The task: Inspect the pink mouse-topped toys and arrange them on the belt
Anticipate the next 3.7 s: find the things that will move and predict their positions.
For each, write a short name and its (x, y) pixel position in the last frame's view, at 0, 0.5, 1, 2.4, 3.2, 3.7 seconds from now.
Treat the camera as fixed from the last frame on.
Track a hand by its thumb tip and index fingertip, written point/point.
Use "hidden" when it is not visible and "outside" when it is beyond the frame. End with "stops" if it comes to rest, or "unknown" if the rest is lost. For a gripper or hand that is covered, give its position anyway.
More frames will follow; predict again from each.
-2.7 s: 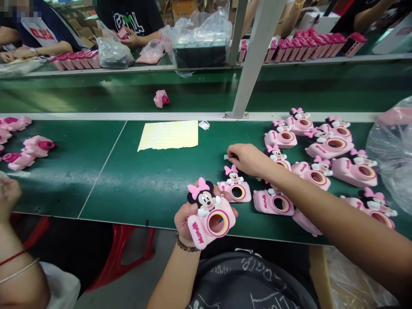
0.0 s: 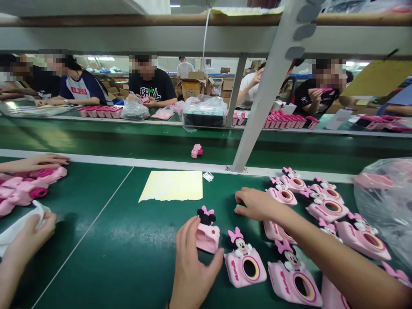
pink Minnie Mouse camera case: (207, 234) (203, 221) (214, 237) (215, 230) (214, 241) (214, 238)
pink toy camera with magenta lens: (197, 151) (199, 148) (224, 236) (276, 308) outside hidden
left hand: (213, 244)/(197, 219) (206, 238)/(191, 222) (211, 251)/(206, 227) (207, 241)/(204, 230) (197, 249)/(196, 234) outside
right hand: (235, 205)/(235, 202) (195, 154)/(199, 149) (227, 221)/(211, 204) (258, 231)/(243, 221) (240, 269)/(229, 251) outside

